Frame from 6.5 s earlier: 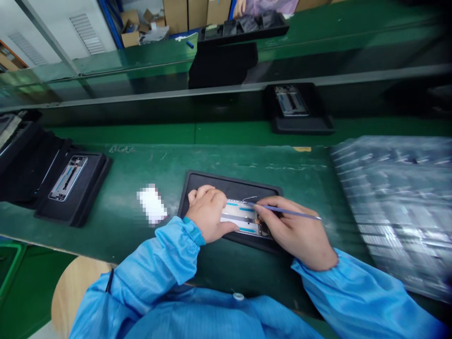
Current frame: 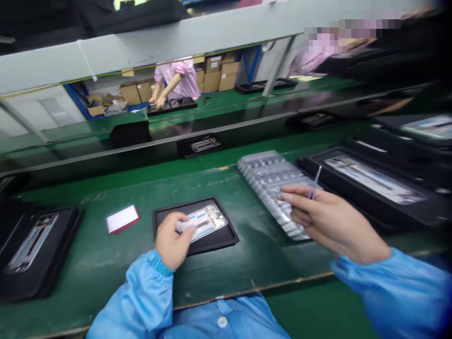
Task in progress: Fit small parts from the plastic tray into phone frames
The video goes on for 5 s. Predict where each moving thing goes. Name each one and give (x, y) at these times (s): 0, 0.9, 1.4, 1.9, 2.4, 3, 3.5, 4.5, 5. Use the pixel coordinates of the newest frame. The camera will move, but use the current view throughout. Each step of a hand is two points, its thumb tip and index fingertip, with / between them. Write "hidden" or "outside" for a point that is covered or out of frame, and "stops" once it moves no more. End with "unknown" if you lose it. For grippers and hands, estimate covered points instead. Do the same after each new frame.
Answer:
blue pry tool: (316, 182) (221, 213) (209, 236) (213, 238) (213, 231) (217, 241) (215, 241) (230, 202) (229, 218)
small flex cable part: (279, 197) (195, 222) (198, 234) hidden hidden hidden hidden hidden hidden
left hand: (192, 226)/(190, 222) (209, 229)/(192, 221) (209, 244)/(194, 224) (206, 244)/(200, 226) (203, 240)/(192, 218) (205, 258)/(201, 233) (204, 257)/(200, 234) (202, 257)/(197, 236) (202, 257)/(196, 237)
right hand: (264, 197)/(264, 193) (195, 218)/(199, 213) (206, 232)/(196, 238) (208, 236)/(197, 239) (211, 221)/(206, 220) (216, 228)/(210, 228) (220, 231)/(211, 228) (220, 211)/(214, 212) (214, 221)/(214, 223)

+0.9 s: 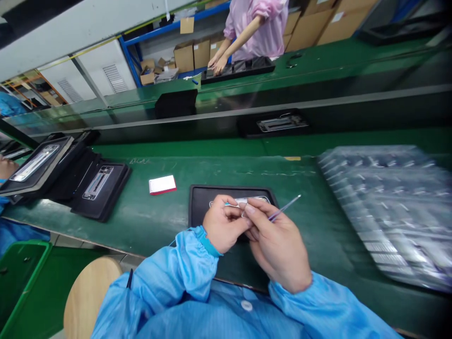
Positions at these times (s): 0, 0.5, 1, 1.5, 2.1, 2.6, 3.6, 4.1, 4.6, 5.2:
blue pry tool: (284, 208) (256, 227) (259, 231) (260, 224) (258, 235) (255, 233) (298, 199) (287, 217) (284, 220) (285, 220)
small flex cable part: (240, 208) (241, 221) hidden hidden hidden hidden hidden hidden hidden hidden
left hand: (260, 220)/(235, 206) (251, 235)/(237, 209) (247, 234)/(245, 214) (242, 228)/(233, 203) (239, 245)/(241, 220) (239, 244)/(240, 221) (237, 243)/(235, 222) stops
right hand: (245, 204)/(248, 200) (254, 222)/(238, 224) (254, 227)/(238, 225) (260, 213)/(252, 210) (262, 222)/(253, 219) (266, 226)/(254, 220) (278, 205)/(267, 204) (263, 214)/(263, 216) (262, 218)/(258, 217) (261, 218)/(260, 217)

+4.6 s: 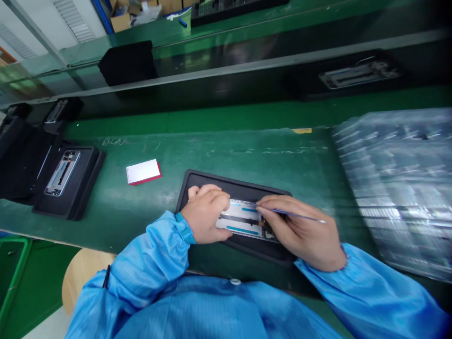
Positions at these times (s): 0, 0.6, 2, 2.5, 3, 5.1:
blue pry tool: (288, 213) (289, 212) hidden hidden (304, 203) outside
black foam tray: outside outside outside outside (221, 203) (246, 233)
silver phone frame: outside outside outside outside (217, 187) (255, 217)
left hand: (227, 232)/(226, 212) (227, 231)/(226, 213) (35, 195)/(22, 195) outside (189, 227)/(194, 227) (242, 211)/(245, 207)

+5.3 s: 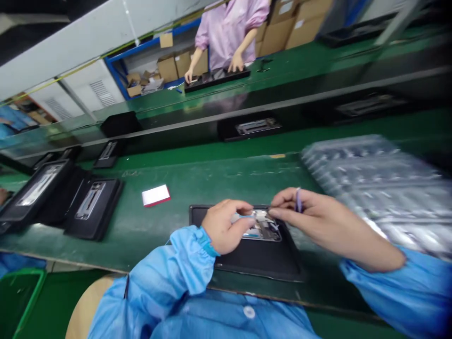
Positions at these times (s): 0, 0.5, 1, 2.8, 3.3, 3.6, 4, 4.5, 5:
blue pry tool: (299, 201) (261, 193) hidden (279, 209) (280, 204) (308, 191) (311, 250) (298, 211) (250, 223)
small flex cable part: (264, 209) (247, 207) (275, 208) (255, 216) (256, 209) (271, 204) (267, 209) (251, 206) hidden
left hand: (253, 219)/(253, 210) (243, 205)/(244, 206) (260, 200)/(263, 200) (245, 214)/(243, 211) (259, 211)/(242, 205) (279, 197)/(247, 189) (287, 207)/(254, 189) (264, 198)/(238, 184) (231, 221)/(233, 209)
right hand: (269, 209)/(274, 209) (242, 206)/(241, 207) unknown

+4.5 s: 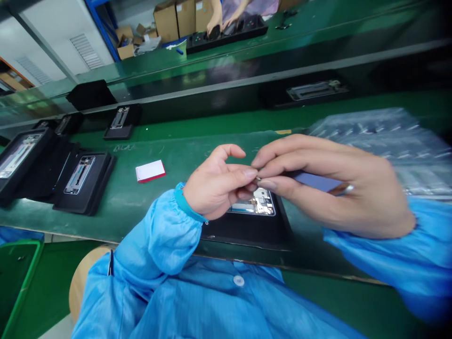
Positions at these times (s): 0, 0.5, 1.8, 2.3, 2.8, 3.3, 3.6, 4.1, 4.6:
blue pry tool: (319, 183) (245, 198) (244, 197) (238, 195) (239, 194) (241, 195) (240, 197) (236, 193) (241, 197)
left hand: (279, 168)/(243, 155) (226, 196)/(229, 185) (228, 200)/(230, 184) (227, 199)/(230, 186) (228, 200)/(229, 187) stops
right hand: (260, 175)/(258, 181) (253, 190)/(247, 190) (248, 190)/(243, 190) (246, 189)/(240, 189) (249, 187)/(240, 187) (249, 188)/(239, 187) (246, 190)/(239, 189) (238, 189)/(241, 190) (246, 193)/(240, 188)

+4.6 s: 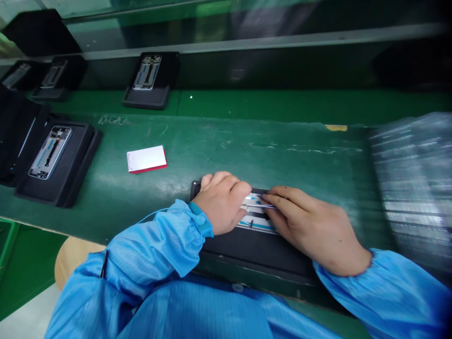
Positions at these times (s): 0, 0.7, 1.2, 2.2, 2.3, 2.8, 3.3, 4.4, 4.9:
blue pry tool: (260, 206) (259, 207) (259, 204) (270, 212) (271, 209) (259, 207) (262, 210) (353, 196) (320, 206)
right hand: (268, 204)/(260, 195) (265, 199)/(263, 196) (262, 198)/(265, 197) (276, 208)/(267, 196) (278, 208)/(272, 197) (268, 201)/(261, 197) (271, 203)/(262, 196) (300, 191)/(289, 197) (279, 198)/(275, 202)

